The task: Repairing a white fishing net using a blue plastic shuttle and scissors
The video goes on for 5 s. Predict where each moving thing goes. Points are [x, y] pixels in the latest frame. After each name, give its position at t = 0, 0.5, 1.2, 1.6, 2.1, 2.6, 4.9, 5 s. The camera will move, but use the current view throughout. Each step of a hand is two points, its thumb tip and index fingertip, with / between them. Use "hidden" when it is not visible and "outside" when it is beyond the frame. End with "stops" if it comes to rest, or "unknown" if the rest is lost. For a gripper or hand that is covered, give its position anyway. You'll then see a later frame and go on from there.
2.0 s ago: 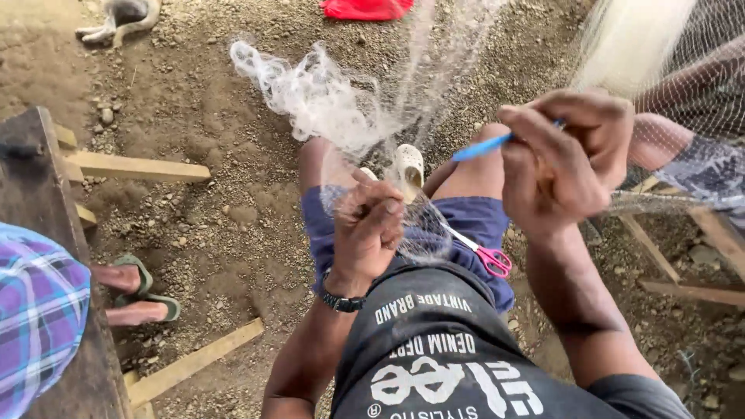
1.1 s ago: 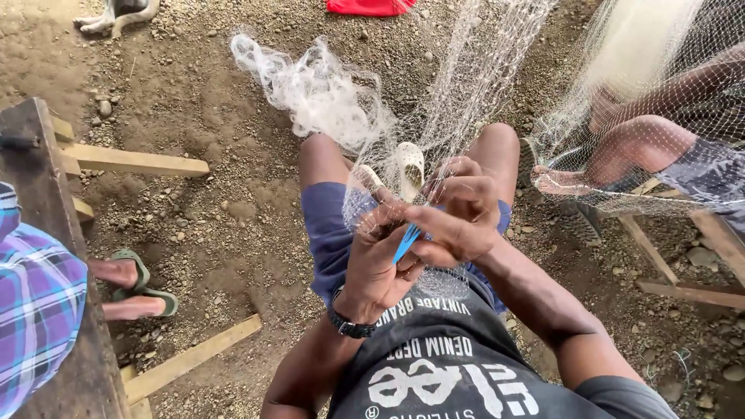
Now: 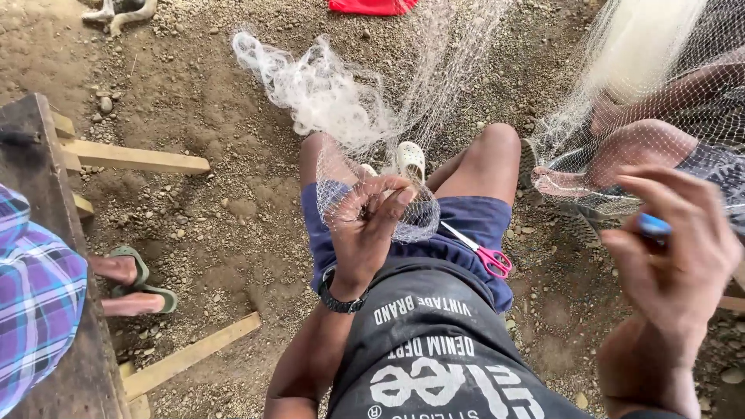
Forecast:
blue plastic netting shuttle: [654, 226] [525, 296] [547, 227] [462, 236] [447, 239] [441, 243] hidden hidden
white fishing net: [378, 157] [378, 153] [406, 150] [391, 155] [408, 140] [390, 142] [344, 156] [344, 157]
left hand: [398, 208]/[391, 182] [406, 191]/[404, 176] [412, 204]/[426, 184] [390, 194]/[409, 176] [350, 213]/[410, 174] [387, 183]/[416, 143] [366, 227]/[357, 211] [362, 231]/[350, 216]
right hand: [620, 229]/[619, 190] [515, 291]/[500, 274] [513, 237]/[506, 195] [421, 233]/[424, 222] [423, 214]/[422, 212] [427, 215]/[424, 218] unknown

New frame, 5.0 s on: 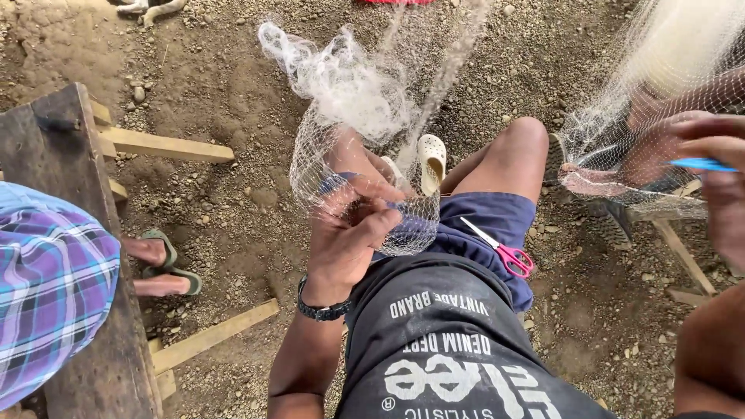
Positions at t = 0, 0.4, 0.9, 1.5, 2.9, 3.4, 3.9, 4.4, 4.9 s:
blue plastic netting shuttle: hidden [568, 333] [475, 159] [595, 214] hidden hidden [635, 113] [615, 215] [574, 411]
white fishing net: [367, 151] [362, 126] [400, 146] [390, 148] [367, 151] [368, 146] [363, 141] [338, 138] [354, 148]
left hand: [382, 226]/[371, 211] [389, 185]/[381, 161] [406, 209]/[416, 216] [420, 207]/[425, 195] [340, 202]/[391, 201] [344, 187]/[381, 184] [378, 201]/[379, 193] [354, 203]/[342, 176] [385, 237]/[387, 227]

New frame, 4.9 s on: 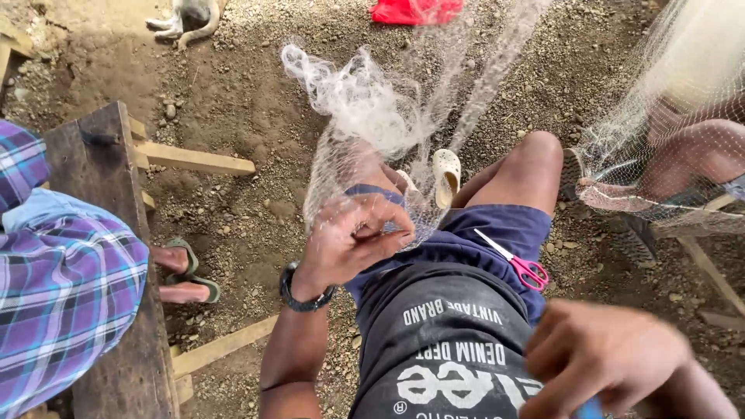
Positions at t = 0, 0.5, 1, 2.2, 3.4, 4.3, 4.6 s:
blue plastic netting shuttle: [589, 409] [419, 293] [404, 209] [583, 267] [627, 379] [603, 296] [584, 293]
white fishing net: [375, 157] [361, 153] [368, 158] [390, 165] [400, 163] stops
left hand: [403, 240]/[405, 232] [369, 218]/[372, 216] [382, 216]/[387, 210] [409, 234]/[414, 218] [427, 246]/[429, 227] [422, 222]/[436, 216] [399, 209]/[422, 206]
right hand: [576, 404]/[545, 415] [430, 302]/[406, 276] [411, 203]/[413, 190] [552, 260]/[545, 220] [601, 354]/[562, 326] [567, 286]/[556, 279] [555, 292]/[537, 280]

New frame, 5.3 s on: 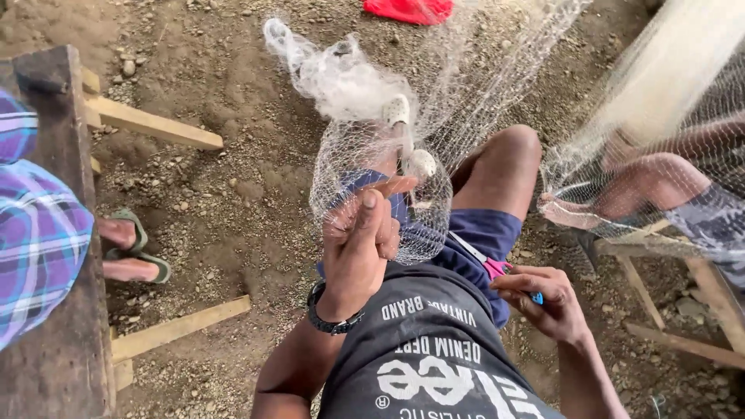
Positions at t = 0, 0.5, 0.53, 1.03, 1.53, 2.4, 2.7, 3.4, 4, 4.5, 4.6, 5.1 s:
blue plastic netting shuttle: [538, 298] [531, 296] [530, 295] [538, 208] [429, 170] [533, 228] [561, 244] [447, 211] [652, 222] [537, 239] [515, 272] [459, 311]
white fishing net: [382, 151] [369, 143] [369, 143] [375, 134] [380, 139] [394, 137] [421, 137] [418, 136] [387, 124] [379, 124] [384, 127] [405, 150]
left hand: [370, 203]/[392, 201] [352, 202]/[395, 196] [353, 201]/[396, 191] [318, 193]/[364, 179] [319, 199]/[366, 187] [397, 215]/[405, 206] [429, 228]/[447, 216] [406, 196]/[425, 215] [394, 166]/[392, 153] [375, 171]/[380, 165] [381, 171]/[388, 167] [405, 191]/[414, 188]
right hand: [501, 293]/[489, 288] [500, 296]/[487, 284] [500, 295]/[486, 283] [537, 217]/[516, 214] [429, 174]/[431, 168] [719, 303]/[682, 331] [591, 270]/[576, 261] [465, 222]/[461, 208] [643, 239]/[616, 214] [526, 234]/[514, 214] [500, 256]/[487, 242] [454, 293]/[438, 282]

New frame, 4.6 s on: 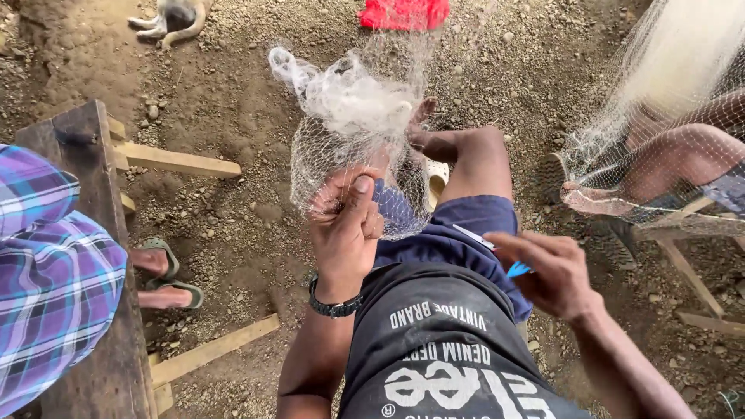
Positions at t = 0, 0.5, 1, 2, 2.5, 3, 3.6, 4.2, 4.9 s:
blue plastic netting shuttle: [519, 269] [468, 314] [456, 316] [364, 388] [489, 197] [444, 218] [630, 326] [614, 313] [517, 340]
white fishing net: [363, 140] [391, 159] [398, 160] [402, 158] [409, 157] [410, 156] [410, 156] [391, 155] [409, 156]
left hand: [365, 182]/[373, 177] [395, 198]/[405, 194] [404, 200]/[412, 197] [384, 214]/[427, 217] [421, 224]/[431, 214] [431, 226]/[437, 222] [445, 216]/[447, 208] [405, 211]/[414, 195] [422, 215]/[436, 206]
right hand: [502, 253]/[486, 241] [461, 295]/[444, 286] [454, 299]/[434, 289] outside/[347, 324] [502, 193]/[505, 176] [461, 218]/[463, 191] [708, 390]/[698, 372] [603, 303]/[579, 278] [505, 326]/[486, 309]

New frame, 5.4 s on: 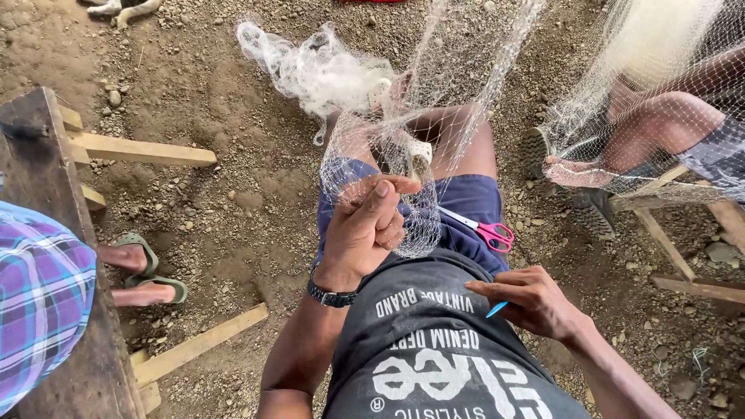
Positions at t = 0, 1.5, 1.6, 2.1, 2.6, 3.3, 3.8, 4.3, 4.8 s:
blue plastic netting shuttle: [498, 308] [492, 296] [492, 294] [486, 174] [377, 195] [376, 230] [573, 262] [547, 281] [513, 305]
white fishing net: [382, 140] [366, 136] [368, 136] [336, 137] [334, 136] [320, 114] [325, 116] [328, 136] [342, 119]
left hand: [384, 187]/[414, 184] [370, 191]/[403, 186] [371, 192]/[403, 183] [337, 219]/[368, 183] [326, 218]/[357, 191] [340, 186]/[351, 177] [318, 173]/[339, 145] [346, 217]/[340, 203] [370, 182]/[373, 177]
right hand: [488, 305]/[467, 284] [485, 291]/[464, 278] [485, 289]/[465, 277] [492, 172]/[475, 159] [385, 195]/[381, 179] [359, 224]/[347, 206] [665, 307]/[612, 265] [665, 191]/[645, 170] [553, 319]/[438, 265]

